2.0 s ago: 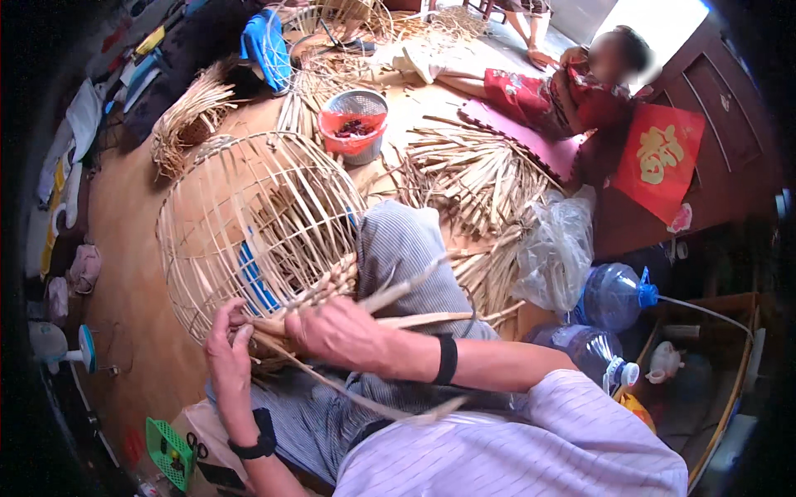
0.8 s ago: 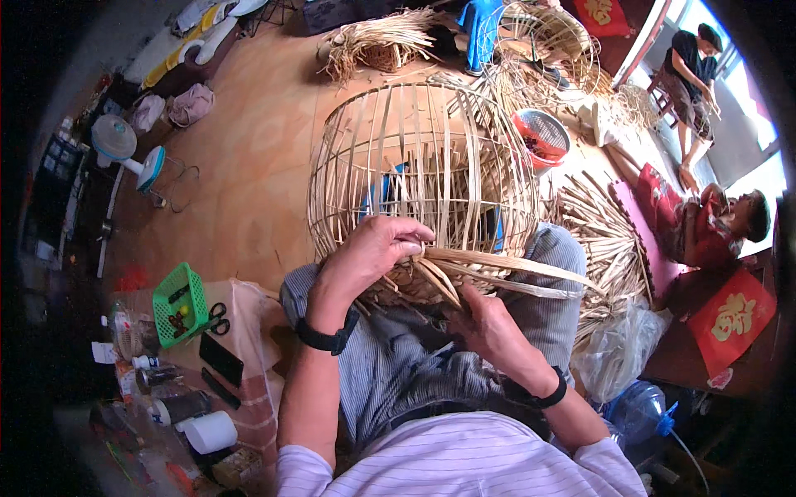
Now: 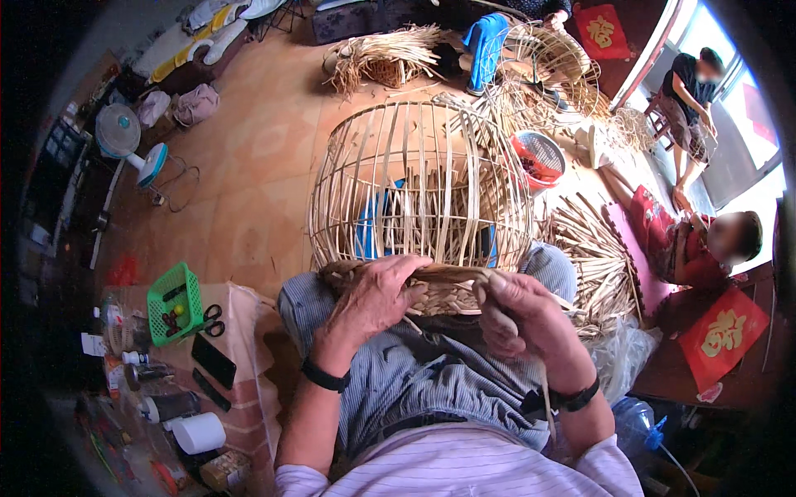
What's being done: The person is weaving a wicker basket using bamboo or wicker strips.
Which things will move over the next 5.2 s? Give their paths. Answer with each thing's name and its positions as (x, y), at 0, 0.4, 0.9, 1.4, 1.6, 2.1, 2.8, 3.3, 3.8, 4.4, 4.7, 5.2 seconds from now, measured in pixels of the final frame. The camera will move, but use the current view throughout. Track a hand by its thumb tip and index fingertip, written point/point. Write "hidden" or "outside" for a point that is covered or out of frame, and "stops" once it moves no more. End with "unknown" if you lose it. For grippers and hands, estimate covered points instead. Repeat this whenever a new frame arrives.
left hand: (424, 285)/(426, 263) (424, 267)/(415, 255) (409, 267)/(413, 243) (415, 291)/(417, 253) (415, 285)/(419, 246) (414, 277)/(414, 265) (404, 276)/(414, 266) (403, 275)/(422, 249) (429, 255)/(417, 260) (428, 258)/(418, 259) (430, 257)/(419, 259) (426, 245)/(419, 242)
right hand: (501, 271)/(473, 298) (528, 248)/(509, 250) (440, 217)/(438, 226) (426, 224)/(428, 222) (432, 214)/(431, 209) (432, 250)/(438, 237) (430, 260)/(432, 233) (452, 262)/(462, 235) (448, 250)/(458, 243) (546, 260)/(532, 274) (577, 292)/(563, 293) (595, 282)/(572, 279)

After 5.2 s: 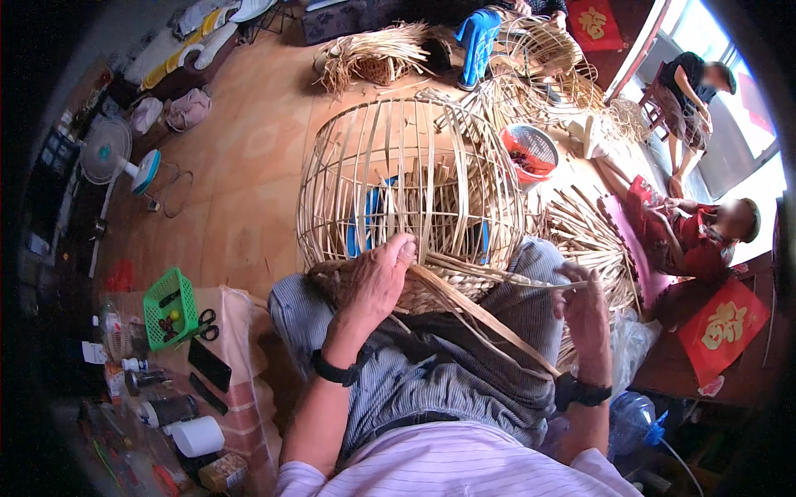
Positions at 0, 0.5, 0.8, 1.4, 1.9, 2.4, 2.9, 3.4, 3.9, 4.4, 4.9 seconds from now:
left hand: (415, 243)/(409, 240) (406, 250)/(411, 240) (405, 257)/(412, 238) (401, 259)/(416, 233) (403, 267)/(428, 244) (418, 283)/(440, 247) (420, 264)/(426, 251) (428, 269)/(430, 233) (430, 280)/(421, 263) (423, 278)/(419, 271) (437, 267)/(431, 260)
right hand: (591, 279)/(567, 275) (449, 281)/(451, 256) (434, 263)/(442, 247) (449, 286)/(459, 270) (474, 284)/(482, 257) (487, 337)/(486, 338) (501, 311)/(491, 298) (477, 213)/(475, 212) (457, 227)/(453, 219) (444, 251)/(451, 243) (456, 253)/(462, 222)

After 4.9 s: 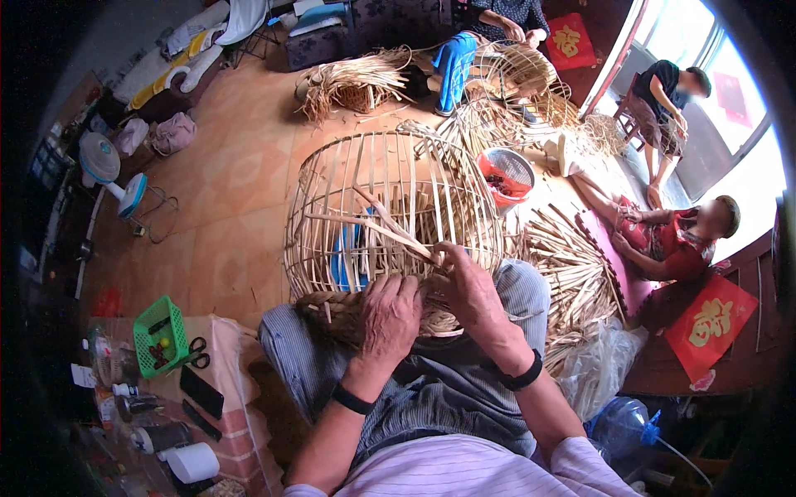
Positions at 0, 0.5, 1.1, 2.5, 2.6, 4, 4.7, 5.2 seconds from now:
left hand: (419, 293)/(413, 288) (420, 293)/(414, 285) (423, 291)/(417, 283) (420, 299)/(436, 279) (420, 299)/(435, 279) (419, 291)/(422, 278) stops
right hand: (436, 280)/(441, 251) (444, 299)/(456, 293) (467, 312)/(475, 302) (532, 278)/(509, 290) (532, 287)/(509, 299) (460, 302)/(471, 296) (449, 337)/(461, 319) (443, 319)/(440, 311)

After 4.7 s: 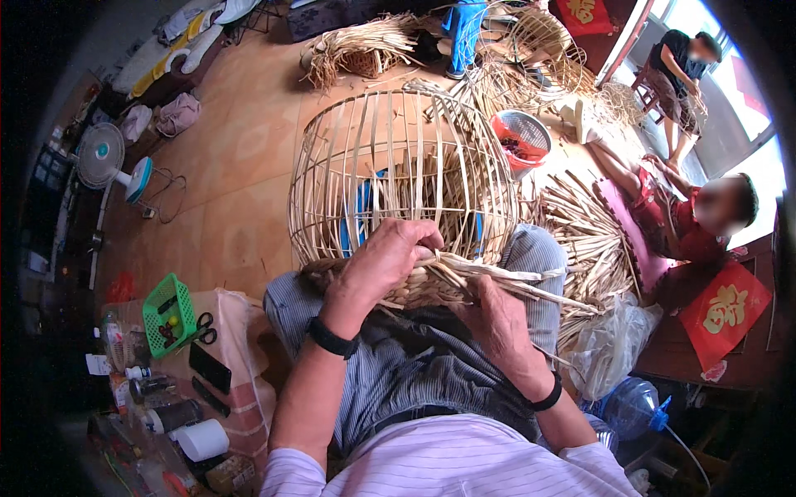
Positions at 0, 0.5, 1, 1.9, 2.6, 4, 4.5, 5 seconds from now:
left hand: (428, 255)/(435, 242) (425, 252)/(437, 241) (438, 265)/(435, 249) (437, 263)/(440, 246) (425, 270)/(436, 255) (405, 288)/(419, 267) (399, 284)/(401, 256) (371, 258)/(379, 252)
right hand: (459, 306)/(472, 287) (452, 287)/(450, 278) (478, 271)/(491, 257) (455, 234)/(460, 225) (459, 248)/(461, 217) (458, 268)/(464, 269) (440, 276)/(435, 287) (446, 290)/(436, 311)

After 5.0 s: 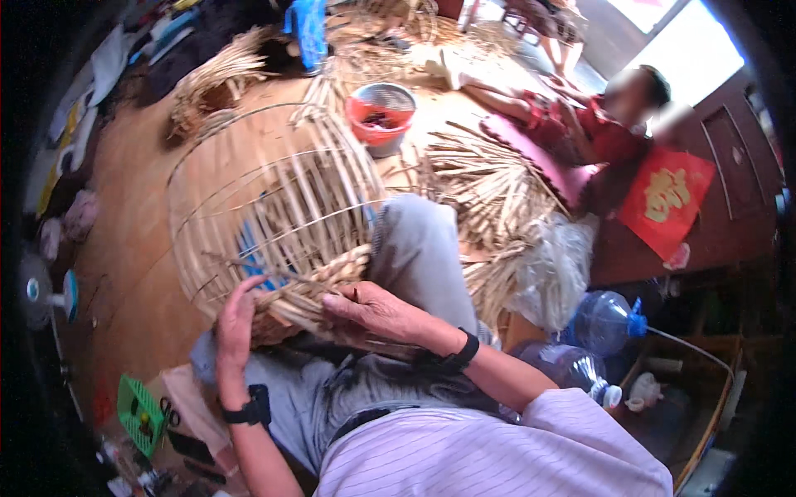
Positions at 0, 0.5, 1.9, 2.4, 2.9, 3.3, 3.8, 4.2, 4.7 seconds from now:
partly woven wicker basket: (276, 224) (288, 211) (281, 207) (278, 208) (278, 207) (285, 209) (264, 217) (259, 225) (256, 227)
single wicker strip: hidden hidden hidden hidden (451, 250) (465, 246) (497, 209) (419, 234) (343, 290)
left hand: (253, 292)/(264, 281) (246, 294)/(247, 283) (230, 294)/(236, 290) (230, 305)/(235, 305) (236, 303)/(241, 300) (253, 294)/(258, 283) (256, 305)/(256, 284) (280, 296)/(274, 281) (287, 287)/(281, 276)
right hand: (328, 298)/(333, 319) (346, 357)/(354, 364) (433, 284)/(431, 281) (417, 292)/(422, 288) (458, 275)/(456, 270) (464, 271)/(459, 276) (519, 238)/(518, 231) (423, 259)/(413, 238) (339, 291)/(329, 273)

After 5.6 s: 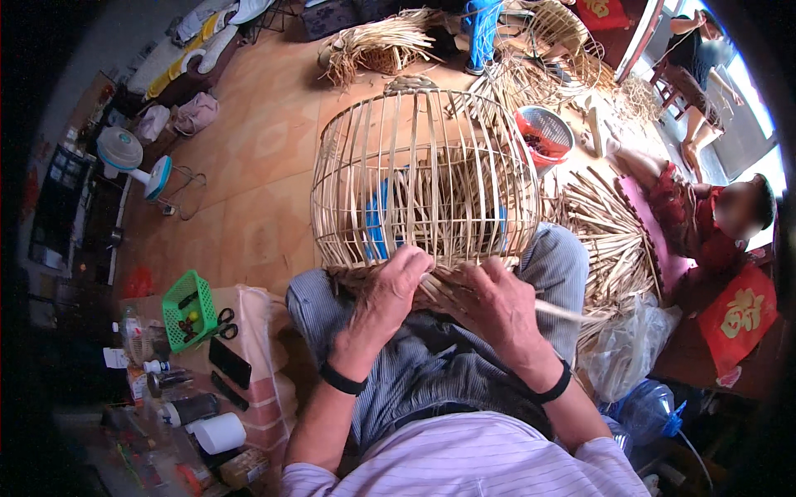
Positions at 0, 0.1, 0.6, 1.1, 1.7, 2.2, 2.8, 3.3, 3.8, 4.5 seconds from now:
single wicker strip: (545, 308) (549, 288) (543, 278) (521, 296) (522, 293) hidden hidden hidden hidden hidden
left hand: (424, 275)/(428, 263) (423, 275)/(430, 267) (431, 269)/(439, 244) (430, 266)/(438, 258) (428, 268)/(440, 259) (437, 292)/(443, 263) (436, 267)/(437, 250) (434, 287)/(439, 252) (442, 281)/(442, 271) (430, 281)/(435, 270)
right hand: (455, 300)/(470, 272) (469, 294)/(479, 267) (495, 285)/(495, 273) (464, 323)/(475, 295) (486, 329)/(499, 322) (554, 290)/(540, 319) (458, 247)/(458, 237) (444, 234)/(444, 225) (449, 248)/(454, 242) (449, 265)/(458, 236)

